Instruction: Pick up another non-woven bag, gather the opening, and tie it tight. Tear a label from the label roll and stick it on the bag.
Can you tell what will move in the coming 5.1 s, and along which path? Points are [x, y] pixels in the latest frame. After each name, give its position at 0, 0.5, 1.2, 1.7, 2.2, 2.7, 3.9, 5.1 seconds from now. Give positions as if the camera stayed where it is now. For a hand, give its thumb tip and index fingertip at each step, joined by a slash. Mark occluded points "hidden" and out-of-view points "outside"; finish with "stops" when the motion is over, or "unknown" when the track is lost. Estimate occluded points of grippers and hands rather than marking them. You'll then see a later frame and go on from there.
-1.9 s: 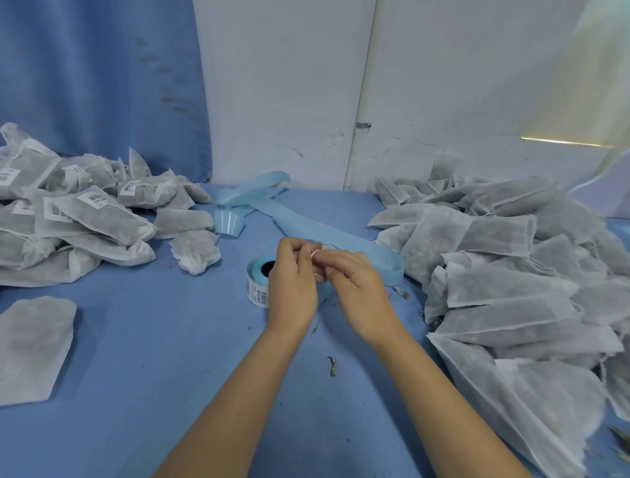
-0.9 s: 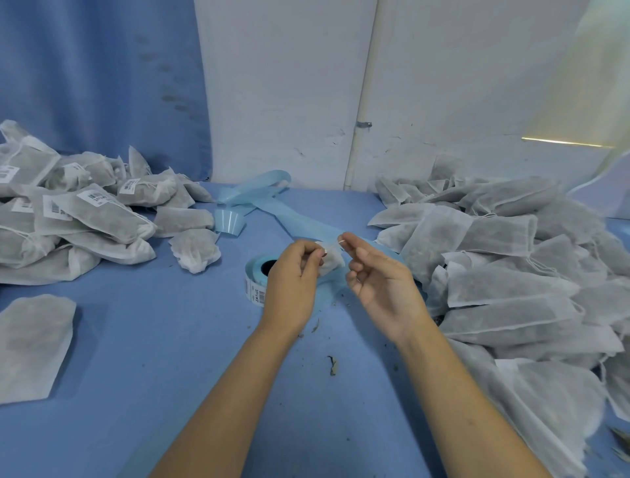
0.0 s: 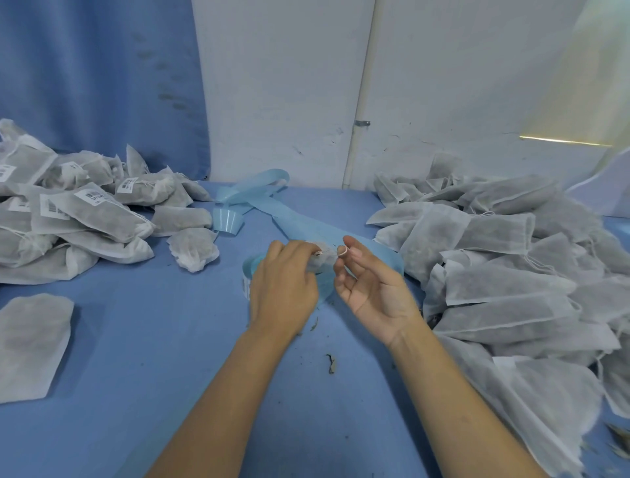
white non-woven drawstring bag: [324, 258] [313, 245] [317, 230] [314, 233] [303, 242] [301, 291] [297, 306] [303, 277]
white barcode label: hidden hidden hidden hidden hidden [323, 287] hidden [343, 256]
left hand: [298, 270]/[313, 252] [288, 252]/[296, 239] [286, 225]/[296, 208] [312, 226]/[307, 225] [294, 226]/[293, 222] [282, 264]/[282, 279] [293, 289]/[289, 296] [295, 272]/[302, 239]
right hand: [345, 252]/[342, 239] [338, 258]/[341, 243] [334, 245]/[331, 248] [327, 250]/[328, 253] [310, 292]/[304, 286] [331, 279]/[332, 289] [333, 279]/[342, 245] [354, 270]/[352, 256]

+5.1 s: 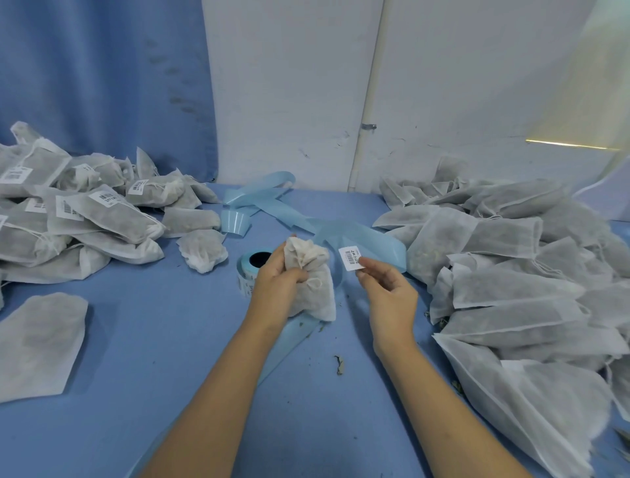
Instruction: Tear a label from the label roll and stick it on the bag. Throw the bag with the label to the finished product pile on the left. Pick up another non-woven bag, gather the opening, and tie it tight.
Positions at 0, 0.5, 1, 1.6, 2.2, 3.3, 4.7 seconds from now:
white non-woven drawstring bag: [311, 279] [314, 270] [311, 266] [313, 265] [334, 247] [280, 206] [171, 213]
white barcode label: [350, 258] [333, 283] [317, 295] [325, 287] [344, 262] [297, 218] hidden
left hand: [304, 273]/[310, 242] [318, 268]/[317, 240] [317, 265]/[314, 242] [317, 256]/[317, 245] [332, 260]/[339, 257] [290, 238]/[295, 228] [381, 253]/[397, 245]
right hand: [361, 272]/[360, 259] [345, 280]/[347, 249] [326, 285]/[334, 250] [306, 285]/[343, 245] [330, 256]/[334, 254] [343, 267]/[342, 250] [431, 248]/[436, 231]

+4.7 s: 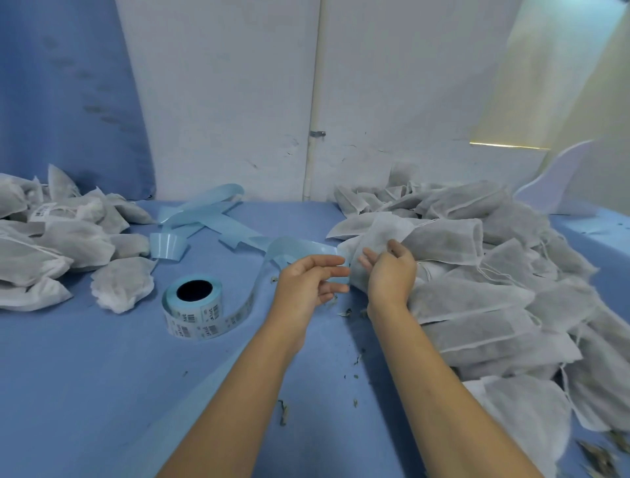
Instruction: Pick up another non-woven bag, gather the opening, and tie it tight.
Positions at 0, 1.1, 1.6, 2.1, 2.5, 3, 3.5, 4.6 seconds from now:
white non-woven drawstring bag: [381, 246] [232, 278] [230, 268] [219, 271] [216, 263] [220, 252] [200, 246] [241, 278]
left hand: [329, 272]/[344, 262] [249, 268]/[261, 278] [270, 274]/[274, 277] [262, 268]/[271, 278] [241, 260]/[256, 264] [244, 251]/[261, 257] [231, 244]/[252, 244] [269, 316]/[272, 307]
right hand: [383, 260]/[388, 241] [280, 289]/[290, 268] [274, 293]/[275, 286] [262, 300]/[264, 289] [253, 335]/[254, 339] [255, 338]/[259, 344] [311, 313]/[295, 289] [278, 294]/[275, 297]

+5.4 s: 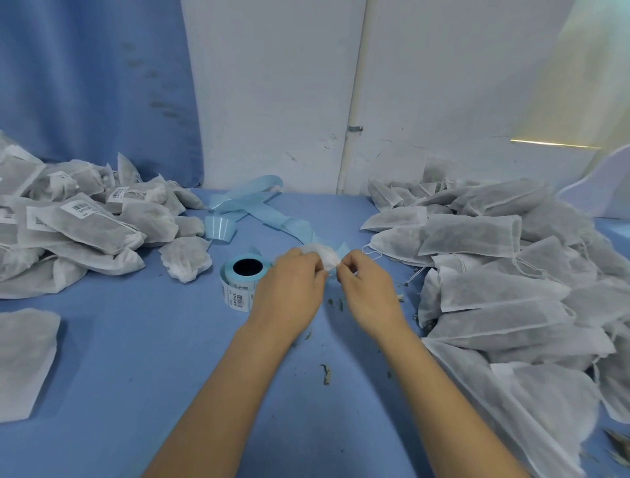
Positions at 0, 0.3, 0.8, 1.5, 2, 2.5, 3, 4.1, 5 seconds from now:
white non-woven drawstring bag: [321, 256] [328, 248] [288, 262] [309, 280] [303, 267] [309, 262] [294, 256] [296, 254] [310, 266]
left hand: [323, 260]/[315, 272] [327, 256]/[332, 261] [325, 257]/[333, 260] [292, 243]/[294, 251] [289, 243]/[295, 248] [304, 250]/[313, 254] [318, 260]/[328, 261] [327, 267]/[335, 272] [288, 277]/[315, 250]
right hand: [344, 265]/[341, 277] [343, 267]/[326, 250] [342, 270]/[330, 233] [321, 284]/[309, 273] [332, 286]/[300, 268] [332, 259]/[318, 252] [342, 252]/[341, 238] [350, 252]/[358, 236] [342, 249]/[342, 230]

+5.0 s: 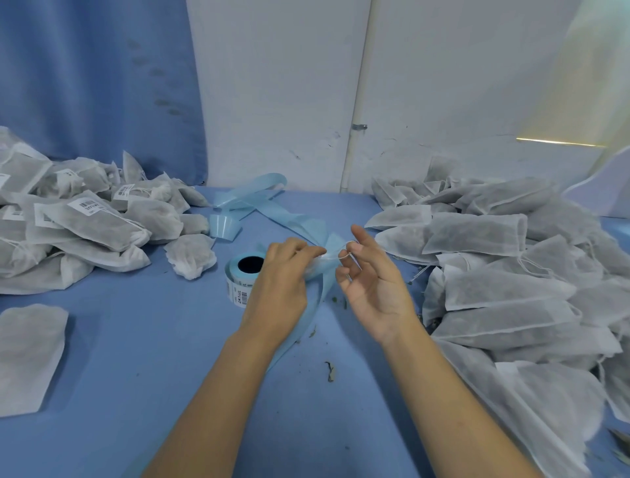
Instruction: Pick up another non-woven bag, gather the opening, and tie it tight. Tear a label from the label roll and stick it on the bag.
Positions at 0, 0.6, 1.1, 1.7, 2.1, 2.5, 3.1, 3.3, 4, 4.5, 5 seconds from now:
white non-woven drawstring bag: [315, 264] [294, 238] [289, 233] [299, 238] [282, 243] [259, 280] [249, 293] [251, 295] [283, 307] stops
label roll with blue backing strip: [244, 279] [244, 279] [244, 279] [244, 279] [244, 279] [247, 272] [251, 263] [251, 264] [244, 275] stops
left hand: [292, 275]/[320, 248] [264, 231]/[265, 206] [246, 223]/[261, 231] [296, 229]/[262, 223] [286, 239]/[274, 228] [251, 276]/[246, 272] [234, 295]/[220, 295] [235, 295]/[226, 297] [267, 290]/[275, 306] [277, 313]/[284, 312] [274, 307]/[288, 296]
right hand: [347, 247]/[347, 228] [318, 268]/[317, 267] [311, 255]/[309, 256] [316, 258]/[316, 262] [317, 289]/[318, 274] [297, 311]/[277, 265] [303, 306]/[285, 278] [300, 303]/[292, 294] [337, 282]/[325, 273] [313, 295]/[311, 273] [328, 283]/[325, 279]

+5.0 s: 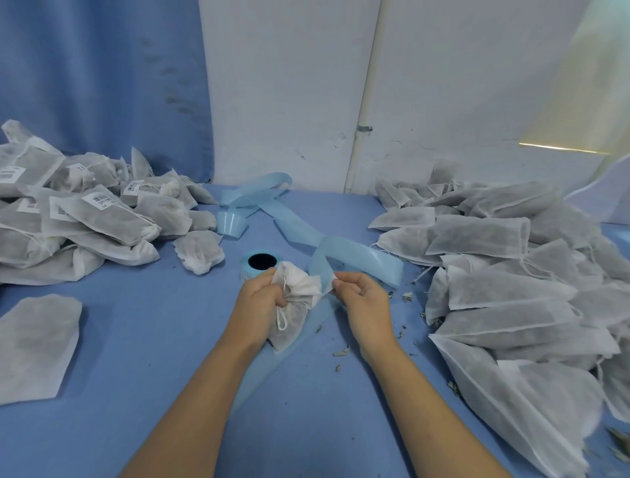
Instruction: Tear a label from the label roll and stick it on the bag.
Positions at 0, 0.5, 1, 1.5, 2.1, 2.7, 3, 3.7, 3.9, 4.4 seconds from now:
white non-woven drawstring bag: [292, 304] [290, 285] [291, 268] [293, 268] [292, 269] [298, 267] [293, 265] [310, 252] [311, 245] [175, 141]
label roll with blue backing strip: [260, 268] [244, 269] stops
white barcode label: [330, 287] [337, 270] [321, 286] [302, 298] [306, 290] [314, 287] [303, 286] [317, 272] [314, 264] hidden
left hand: [282, 302]/[295, 292] [281, 285]/[292, 256] [298, 272]/[293, 249] [300, 272]/[295, 251] [298, 267]/[296, 252] [302, 264]/[299, 249] [294, 261]/[297, 244] [310, 269]/[319, 266] [305, 255]/[315, 263] [271, 231]/[248, 212]
right hand: [334, 281]/[331, 276] [349, 271]/[346, 265] [332, 285]/[334, 255] [315, 287]/[318, 255] [285, 290]/[319, 246] [294, 282]/[309, 265] [311, 270]/[307, 265] [332, 259]/[322, 262] [343, 256]/[324, 261] [343, 277]/[326, 274]

